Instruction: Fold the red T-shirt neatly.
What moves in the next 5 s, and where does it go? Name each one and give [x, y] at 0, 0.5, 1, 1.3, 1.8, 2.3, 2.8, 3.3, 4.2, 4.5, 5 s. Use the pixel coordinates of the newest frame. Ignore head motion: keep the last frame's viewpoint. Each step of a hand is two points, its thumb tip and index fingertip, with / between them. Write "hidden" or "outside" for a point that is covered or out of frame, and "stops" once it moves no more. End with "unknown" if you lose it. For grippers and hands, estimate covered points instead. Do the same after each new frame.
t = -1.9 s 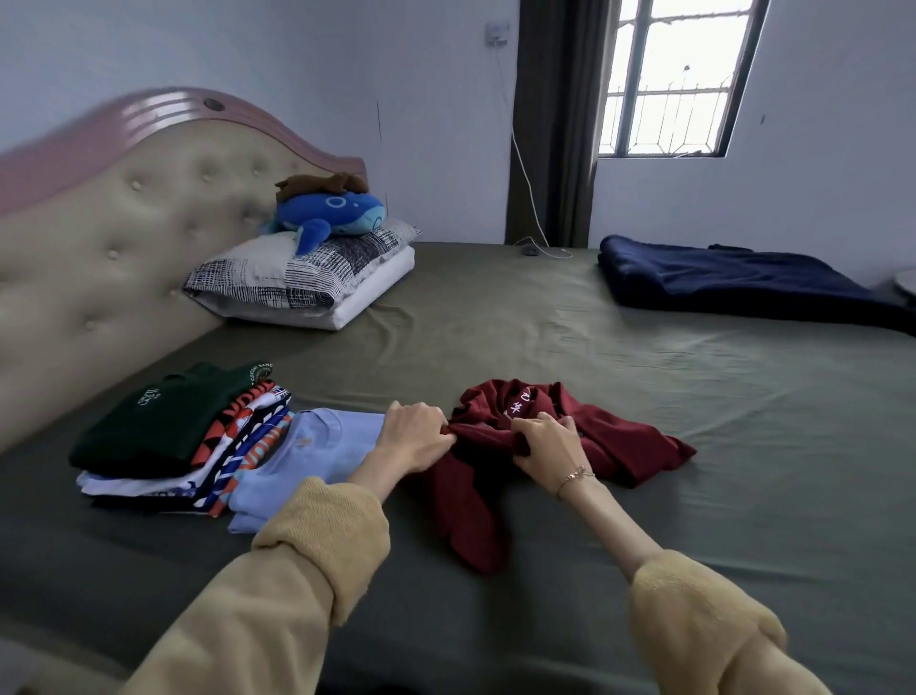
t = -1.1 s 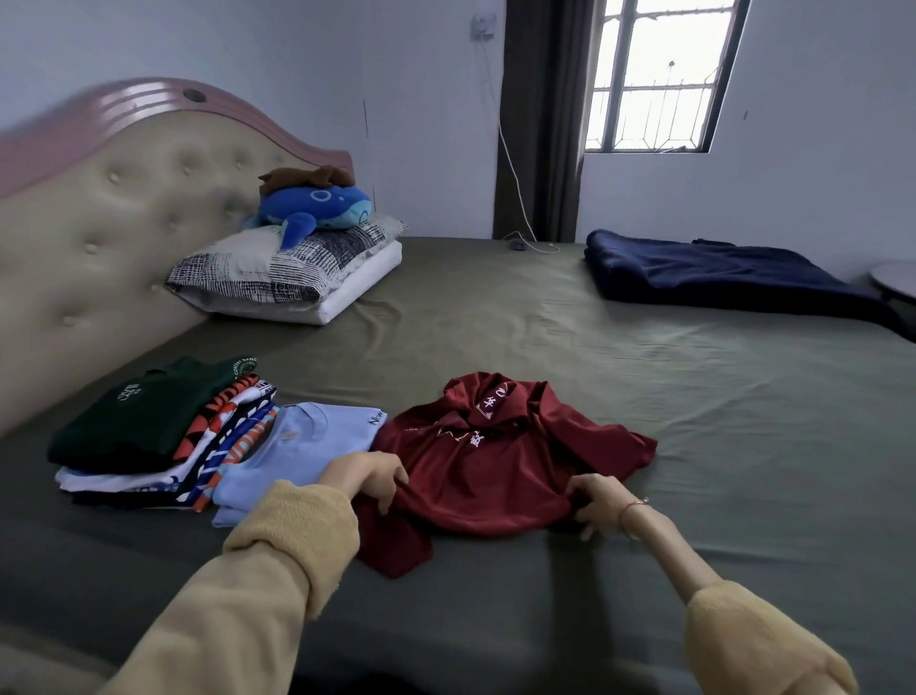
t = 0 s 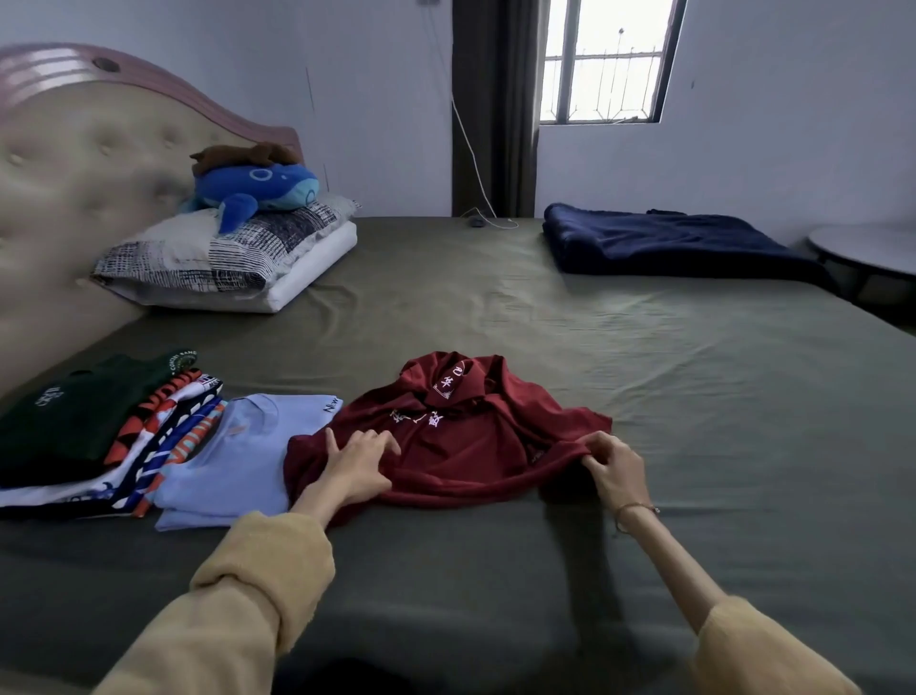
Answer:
red T-shirt: [451, 437] [453, 438] [456, 438] [456, 440] [456, 436] [463, 440] [457, 428] [453, 433] [444, 390] [454, 343] [490, 197]
left hand: [382, 477]/[395, 451] [553, 484]/[550, 483] [514, 498]/[521, 491] [495, 497]/[515, 491] [502, 474]/[507, 478] [484, 480]/[481, 481] [486, 439]/[489, 440] [390, 477]/[399, 458] [373, 337]/[374, 344] [388, 277]/[390, 284] [426, 116]/[426, 129]
right hand: [581, 460]/[575, 451] [578, 494]/[568, 483] [570, 496]/[579, 475] [558, 487]/[576, 475] [562, 435]/[572, 449] [625, 406]/[636, 416] [477, 457]/[501, 462] [502, 439]/[524, 446] [483, 330]/[490, 343] [501, 263]/[511, 277] [560, 108]/[570, 129]

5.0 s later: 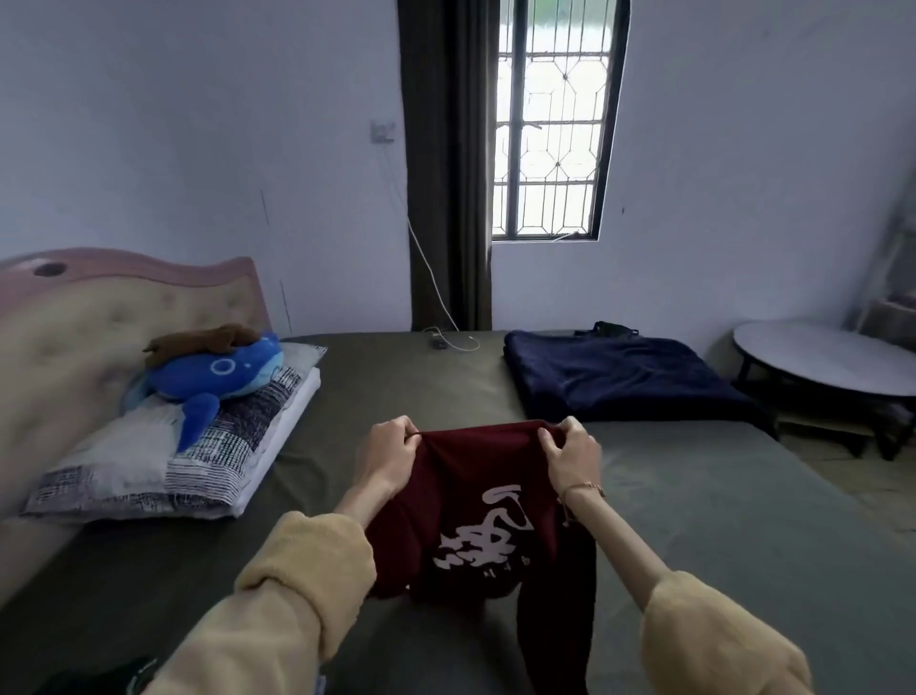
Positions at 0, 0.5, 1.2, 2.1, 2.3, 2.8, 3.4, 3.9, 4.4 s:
red T-shirt: [484, 523] [495, 486] [536, 460] [538, 345] [532, 344] [540, 476] [549, 587] [552, 614] [578, 672]
left hand: [414, 429]/[414, 438] [410, 364]/[410, 370] [396, 350]/[392, 354] [440, 280]/[438, 281] [446, 310]/[449, 315] [453, 506]/[451, 511] [468, 677]/[463, 680] outside/[454, 690] outside
right hand: [542, 425]/[551, 435] [608, 364]/[615, 377] [715, 355]/[709, 366] [656, 279]/[649, 278] [666, 309]/[650, 307] [691, 494]/[684, 505] [752, 694]/outside outside outside

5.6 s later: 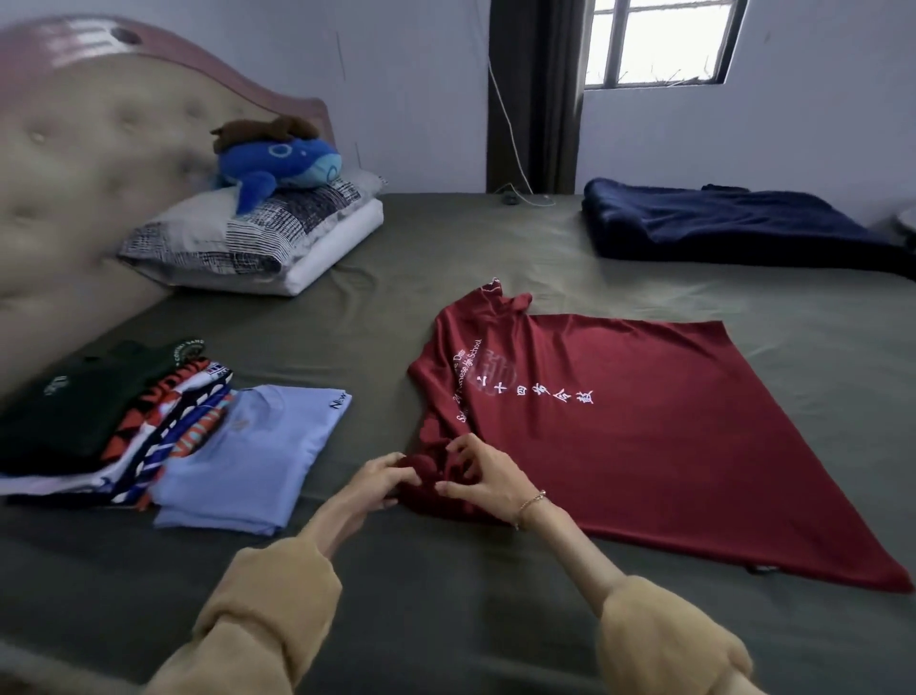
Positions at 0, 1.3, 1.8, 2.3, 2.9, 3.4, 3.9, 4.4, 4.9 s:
red T-shirt: [615, 423] [572, 415] [573, 412] [575, 417] [567, 430] [576, 438] [578, 440] stops
left hand: [425, 479]/[425, 462] [390, 406]/[404, 417] [367, 408]/[357, 399] [385, 440]/[373, 448] [396, 493]/[391, 495] [412, 531]/[399, 524] [385, 533]/[387, 530] [382, 559]/[369, 569] [388, 586]/[364, 591]
right hand: [435, 485]/[448, 453] [405, 513]/[407, 487] [428, 508]/[416, 502] [434, 539]/[411, 518] [437, 569]/[412, 538] [436, 533]/[463, 548] [436, 511]/[451, 508] [462, 543]/[484, 541] [493, 540]/[503, 548]

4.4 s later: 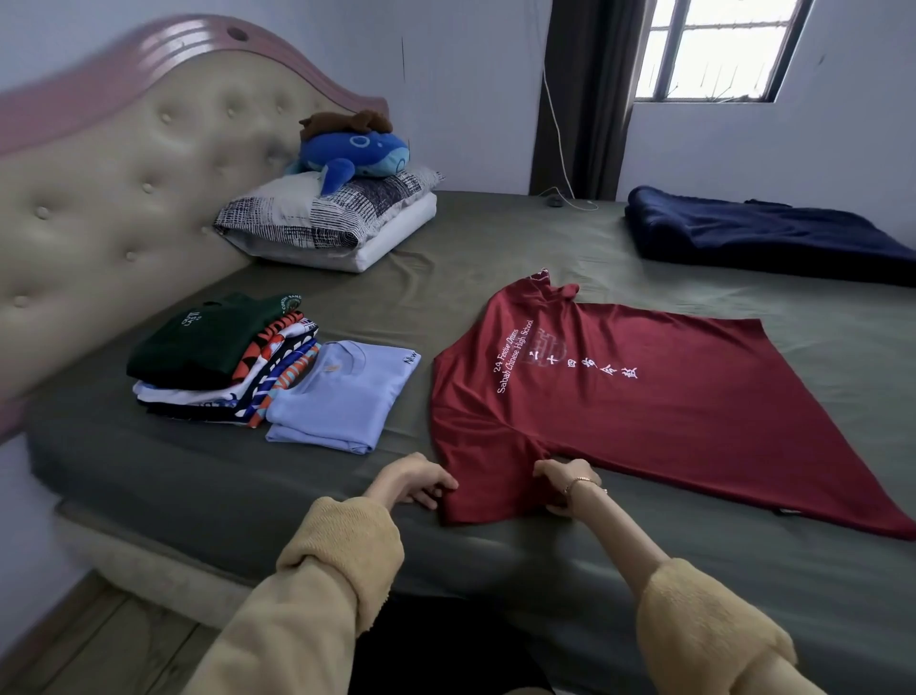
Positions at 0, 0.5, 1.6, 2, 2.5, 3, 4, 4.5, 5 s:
red T-shirt: [637, 397] [635, 396] [639, 395] [639, 395] [638, 392] [637, 391] [578, 365] [569, 359] [572, 352]
left hand: [458, 480]/[447, 486] [464, 499]/[445, 501] [466, 468]/[437, 473] [480, 444]/[460, 453] [526, 452]/[544, 436] [491, 409]/[502, 407] [440, 365]/[436, 368] [429, 370]/[425, 364] [434, 370]/[422, 359]
right hand: [527, 472]/[544, 476] [553, 473]/[560, 483] [545, 438]/[572, 435] [544, 444]/[567, 457] [546, 452]/[552, 443] [549, 410]/[553, 420] [488, 320]/[479, 319] [461, 321]/[454, 320] [460, 322]/[461, 311]

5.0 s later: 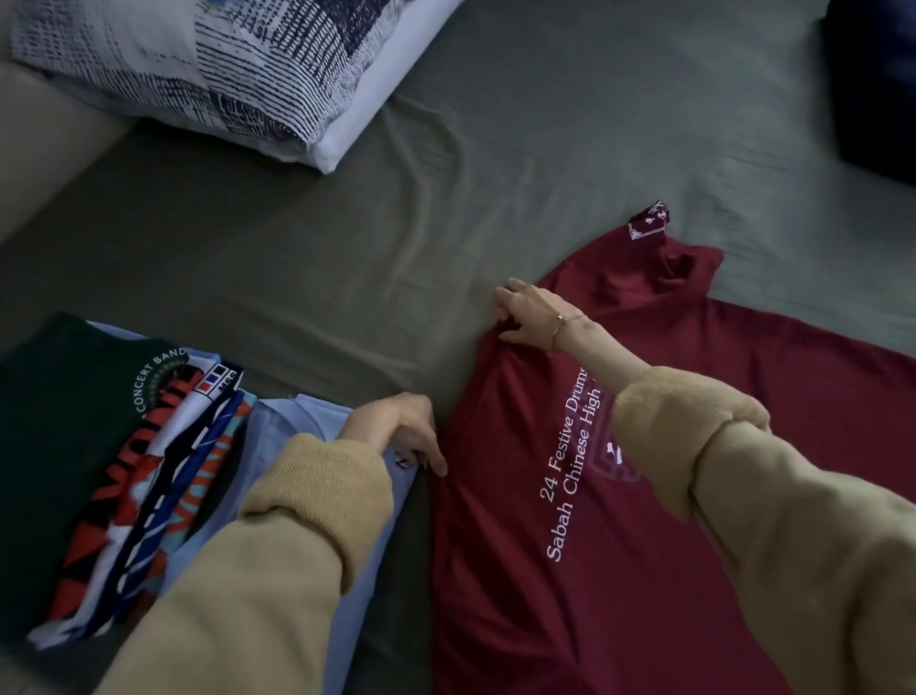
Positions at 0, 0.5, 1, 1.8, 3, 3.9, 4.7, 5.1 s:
red T-shirt: [708, 509] [747, 544] [765, 562] [742, 484] [718, 421] [733, 459] [738, 458] [722, 469]
left hand: [448, 471]/[428, 457] [469, 466]/[432, 463] [429, 596]/[417, 582] [596, 262]/[574, 266] [570, 248]/[550, 270] [546, 282]/[536, 280] [545, 296]/[531, 286] [628, 216]/[605, 234]
right hand: [501, 335]/[503, 309] [486, 465]/[480, 418] [493, 586]/[491, 526] [648, 284]/[662, 244] [635, 207]/[645, 215] [676, 242]/[692, 249] [673, 244]/[691, 261] [683, 256]/[679, 269]

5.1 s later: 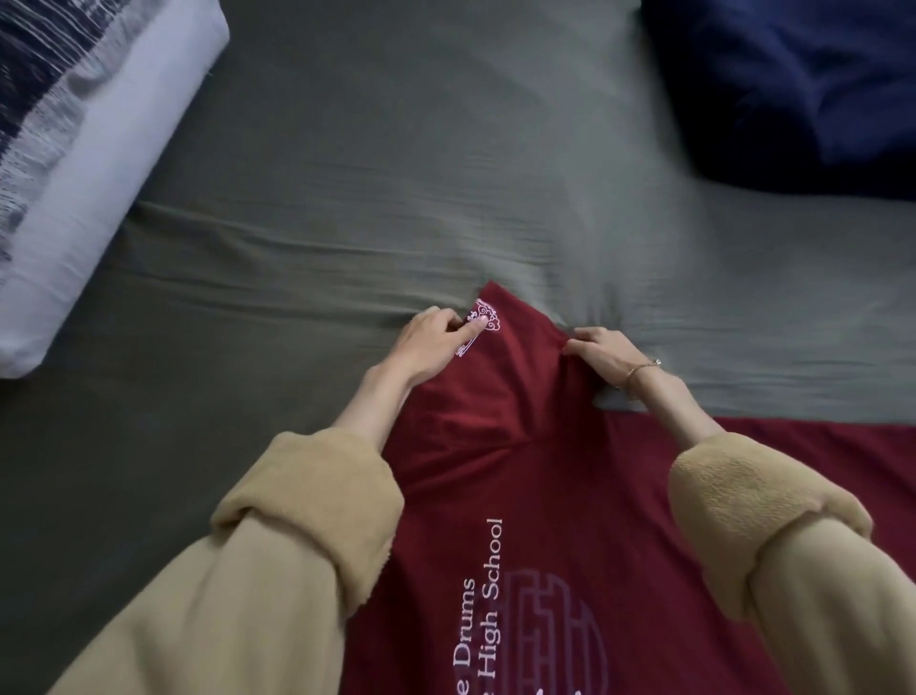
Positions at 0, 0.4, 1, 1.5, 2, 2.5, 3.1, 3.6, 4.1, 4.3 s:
red T-shirt: [673, 659] [672, 641] [694, 669] [713, 687] outside outside outside [706, 687] [723, 669] [723, 670]
left hand: [482, 318]/[464, 337] [476, 291]/[464, 292] [479, 305]/[462, 310] [472, 304]/[462, 310] [401, 388]/[391, 383] [377, 524]/[375, 413] [517, 430]/[472, 367] [755, 456]/[726, 392] [741, 395]/[703, 397] [763, 392]/[703, 393]
right hand: [562, 343]/[563, 351] [566, 337]/[570, 329] [580, 344]/[599, 326] [580, 419]/[575, 403] [574, 405]/[567, 368] [402, 551]/[404, 494] [627, 474]/[647, 420] [865, 455]/[874, 410] outside/[910, 424] outside/[892, 421]

